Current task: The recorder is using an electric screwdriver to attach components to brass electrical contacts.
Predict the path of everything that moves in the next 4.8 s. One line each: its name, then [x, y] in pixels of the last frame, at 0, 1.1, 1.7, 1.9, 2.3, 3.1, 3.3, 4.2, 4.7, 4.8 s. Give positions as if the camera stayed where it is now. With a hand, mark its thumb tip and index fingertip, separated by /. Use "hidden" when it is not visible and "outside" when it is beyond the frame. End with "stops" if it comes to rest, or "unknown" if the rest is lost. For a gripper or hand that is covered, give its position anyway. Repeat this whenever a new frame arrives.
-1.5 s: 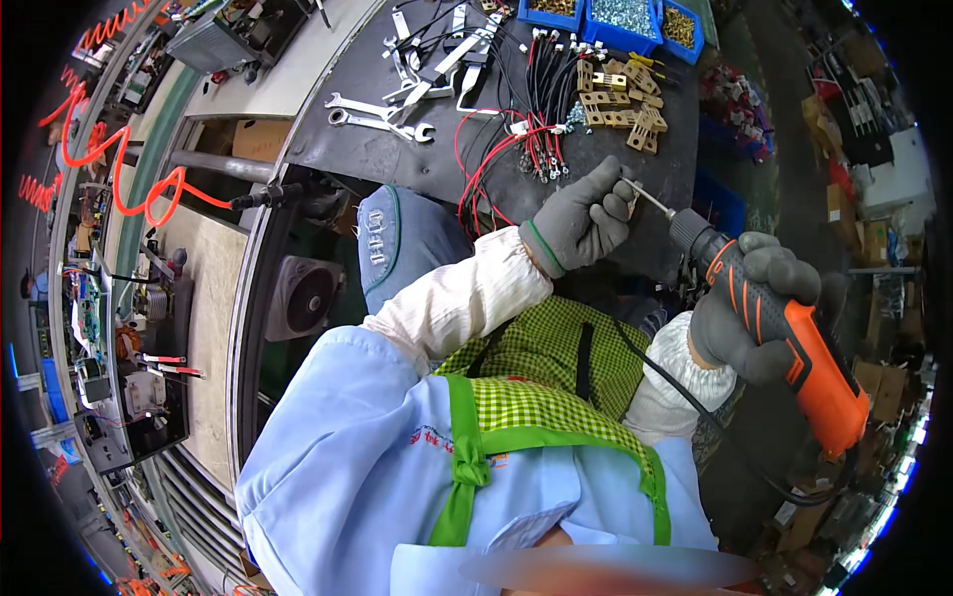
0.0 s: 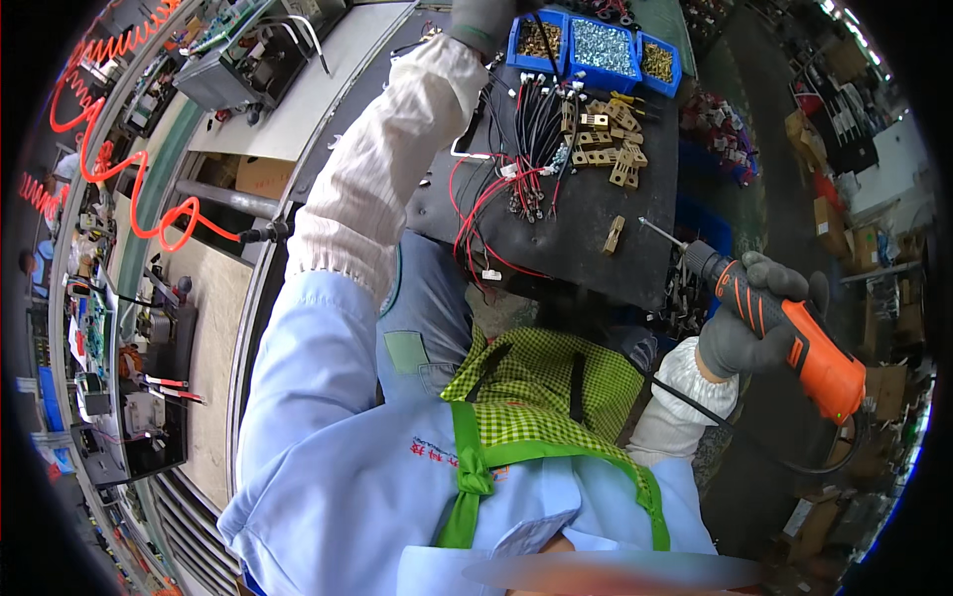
orange electric screwdriver: [777, 319] [774, 307] [727, 236] [720, 245] [777, 272] [756, 234] [745, 226] [716, 154] [711, 145] [711, 146]
black cable with ring terminals: [543, 42] [658, 217] [720, 230] [719, 218] [584, 232] [556, 224] [553, 225] [548, 222] hidden hidden
small silver screw: [642, 221] [628, 251] [637, 244] [640, 242] [645, 238] [628, 220] [627, 218] hidden hidden hidden
left hand: outside [618, 141]/[628, 139] [670, 187]/[665, 197] [663, 159]/[663, 168] [587, 222]/[589, 215] [605, 222]/[610, 218] [605, 219]/[607, 217] [607, 225]/[607, 221] [605, 264]/[620, 220] [606, 263]/[621, 222]
right hand: [790, 345]/[815, 268] [765, 305]/[777, 231] [693, 248]/[686, 187] [688, 247]/[688, 191] [759, 248]/[774, 207] [730, 212]/[738, 181] [714, 202]/[730, 172] [669, 156]/[680, 140] [667, 152]/[671, 139] [670, 153]/[675, 129]

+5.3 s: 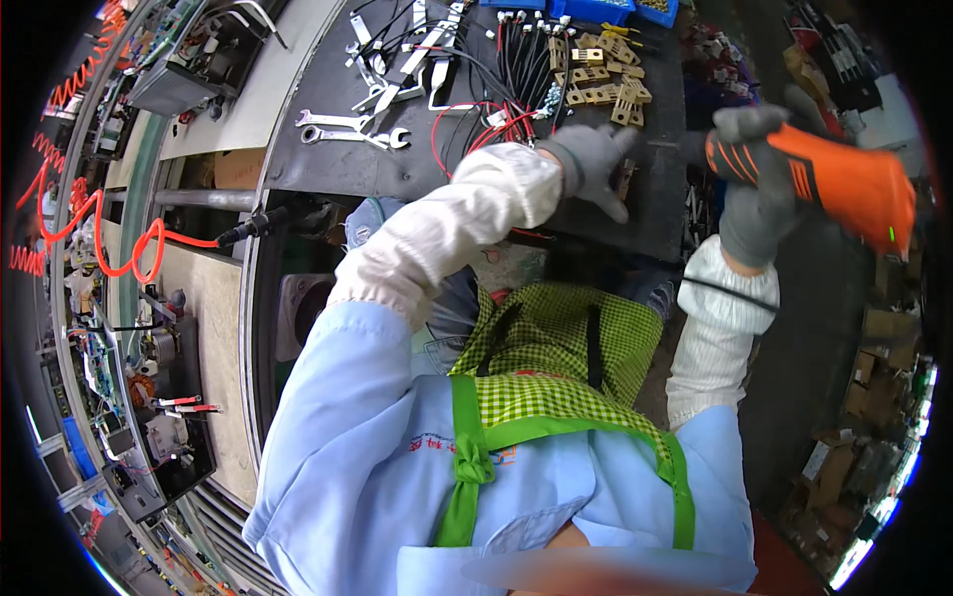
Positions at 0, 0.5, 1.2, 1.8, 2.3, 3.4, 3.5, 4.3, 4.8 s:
orange electric screwdriver: [804, 176] [795, 251] [820, 278] [814, 288] [810, 278] [805, 231] [801, 225] [780, 211] [772, 203]
small silver screw: hidden hidden [633, 153] [642, 162] [639, 162] [651, 172] [647, 172] [625, 183] [623, 183]
left hand: [616, 196]/[621, 142] [562, 114]/[571, 106] [612, 129]/[627, 148] [620, 141]/[636, 158] [614, 140]/[631, 157] [619, 174]/[622, 159] [615, 177]/[620, 164] [612, 185]/[617, 173] [612, 185]/[618, 176]
right hand: [760, 148]/[776, 94] [780, 245]/[797, 176] [850, 317]/[836, 220] [822, 318]/[852, 228] [826, 320]/[842, 225] [815, 228]/[786, 175] [810, 222]/[780, 171] [776, 201]/[780, 146] [758, 190]/[765, 138]

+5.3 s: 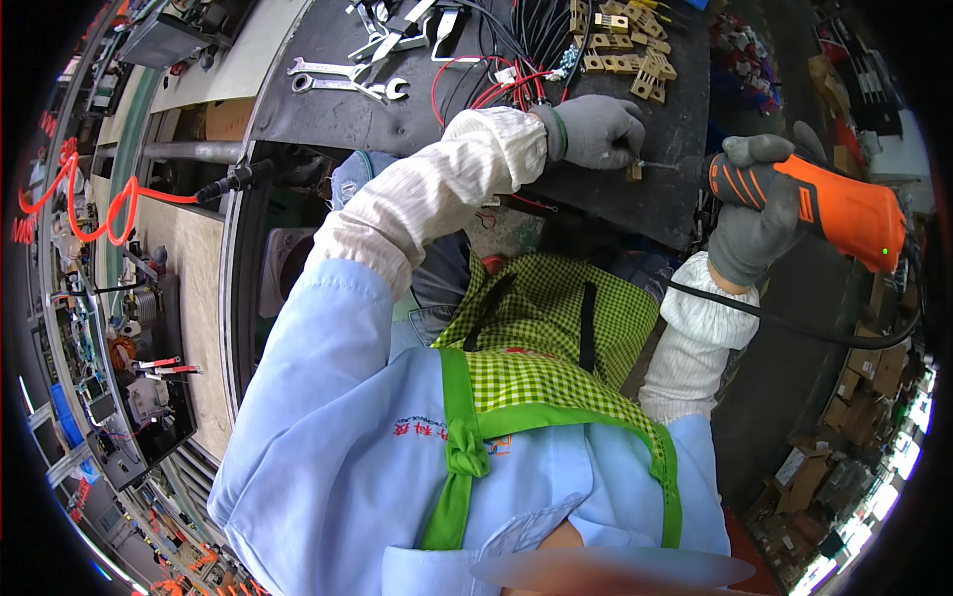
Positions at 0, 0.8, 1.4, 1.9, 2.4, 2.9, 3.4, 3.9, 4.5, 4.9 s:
orange electric screwdriver: [797, 197] [779, 158] [770, 116] [772, 120] [828, 196] [784, 219] [784, 222] [769, 218] [839, 292] [841, 309]
left hand: [625, 160]/[633, 154] [622, 163]/[632, 159] [618, 167]/[628, 160] [636, 190]/[644, 135] [641, 183]/[654, 121] outside [581, 51]/[586, 44] [580, 78]/[571, 66] [596, 49]/[595, 51] [619, 104]/[648, 119]
right hand: [782, 175]/[798, 127] [739, 129]/[752, 91] [722, 97]/[739, 66] [728, 106]/[733, 62] [782, 161]/[802, 101] [737, 186]/[766, 152] [746, 196]/[773, 161] [721, 188]/[759, 156] [849, 328]/[875, 237] [851, 369]/[889, 264]

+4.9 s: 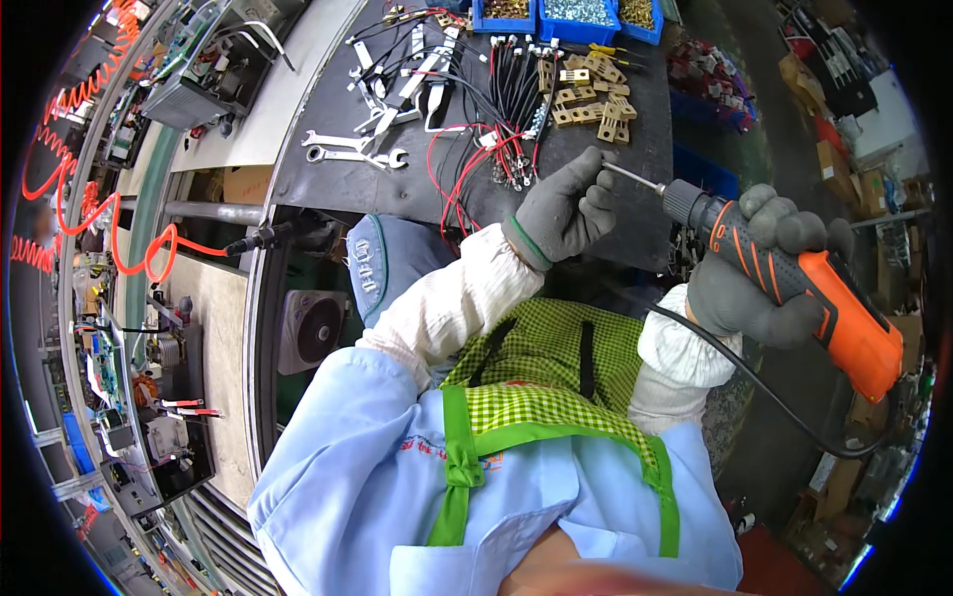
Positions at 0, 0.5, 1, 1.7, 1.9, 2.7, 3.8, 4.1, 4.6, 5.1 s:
orange electric screwdriver: [792, 276] [791, 279] [806, 293] [810, 289] [806, 287] [800, 288] [803, 283] [794, 248] [771, 232] [749, 207]
brass contact block: hidden hidden [621, 107] [606, 194] stops
black cable with ring terminals: hidden hidden hidden hidden hidden [466, 87] [500, 200] [544, 207] [531, 255] [535, 262]
small silver screw: [605, 164] [628, 177] [662, 185] [663, 195] [660, 197] [655, 204] [648, 189] [630, 172] [614, 186] [611, 196]
left hand: [581, 151]/[606, 160] [602, 155]/[623, 169] [614, 130]/[608, 106] [618, 194]/[606, 166] [611, 173]/[600, 144] [562, 122]/[574, 118] [577, 144]/[577, 148] [595, 172]/[593, 169] [594, 186]/[589, 181] [597, 199]/[591, 194]
right hand: [816, 326]/[833, 218] [807, 319]/[828, 230] [821, 313]/[835, 243] [825, 297]/[835, 239] [822, 291]/[830, 235] [810, 288]/[793, 238] [810, 290]/[829, 220] [797, 249]/[814, 186] [773, 226]/[766, 177] [724, 188]/[738, 152]

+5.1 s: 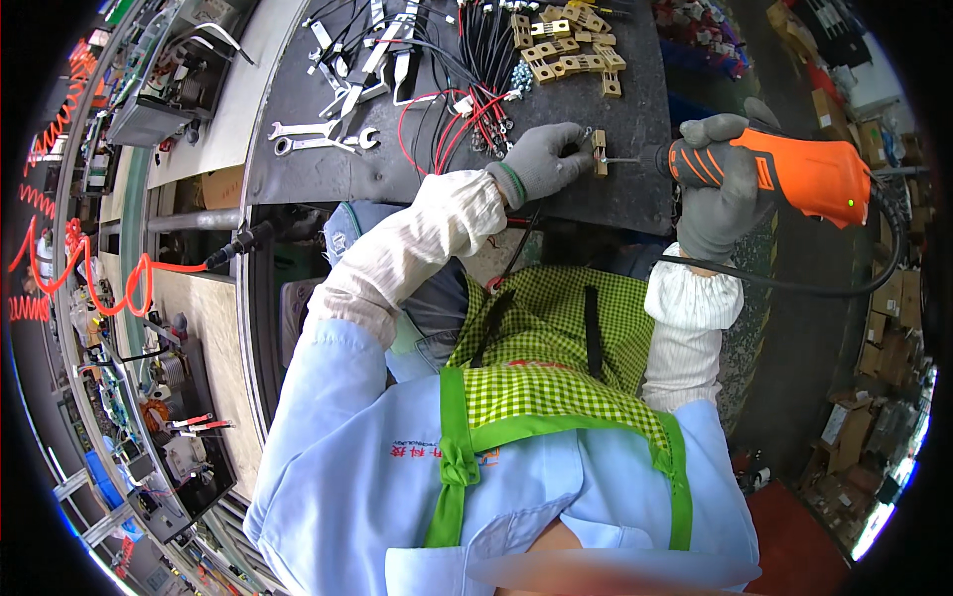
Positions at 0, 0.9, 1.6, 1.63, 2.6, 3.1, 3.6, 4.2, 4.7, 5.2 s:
orange electric screwdriver: [762, 170] [713, 74] [699, 68] [704, 74] [799, 219] [813, 232] [822, 248] [814, 232] [802, 182] [773, 155]
black cable with ring terminals: [527, 232] [525, 235] [513, 246] [514, 247] [528, 210] [528, 210] hidden hidden [534, 201] [532, 197]
small silver screw: hidden hidden hidden hidden hidden hidden [597, 140] [604, 137] [618, 134] [605, 143]
left hand: [588, 160]/[582, 155] [605, 188]/[599, 130] [607, 182]/[600, 131] [606, 183]/[599, 132] [512, 92]/[534, 83] [551, 46]/[550, 38] [575, 125]/[596, 136] [568, 104]/[595, 120] [592, 153]/[580, 142] [589, 145]/[587, 137]
right hand: [735, 148]/[747, 106] [655, 81]/[670, 55] [647, 78]/[654, 38] [651, 78]/[658, 38] [801, 234]/[804, 141] [828, 250]/[790, 158] [852, 309]/[857, 177] [837, 260]/[804, 157] [798, 167]/[772, 119] [763, 144]/[769, 97]

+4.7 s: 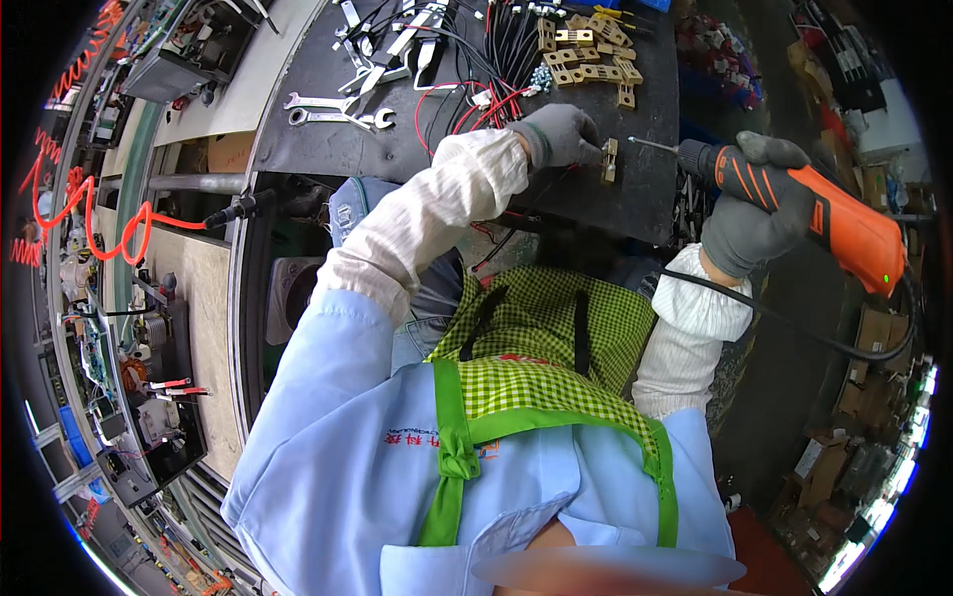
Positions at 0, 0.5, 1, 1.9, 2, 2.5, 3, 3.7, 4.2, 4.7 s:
orange electric screwdriver: [801, 203] [776, 175] [753, 165] [718, 66] [716, 72] [723, 69] [726, 96] [747, 186] [748, 189] [739, 183]
left hand: [601, 159]/[590, 148] [599, 152]/[598, 145] [600, 151]/[601, 147] [599, 148]/[615, 131] [607, 160]/[625, 132] [598, 169]/[620, 150] [600, 164]/[611, 140] outside [551, 74]/[559, 67] [544, 93]/[548, 88]
right hand: [798, 187]/[778, 142] [767, 162]/[778, 122] [724, 145]/[748, 105] [673, 70]/[674, 65] [674, 71]/[671, 70] [670, 75]/[678, 40] [679, 88]/[685, 63] [705, 163]/[732, 133] [709, 166]/[737, 135] [692, 160]/[719, 130]

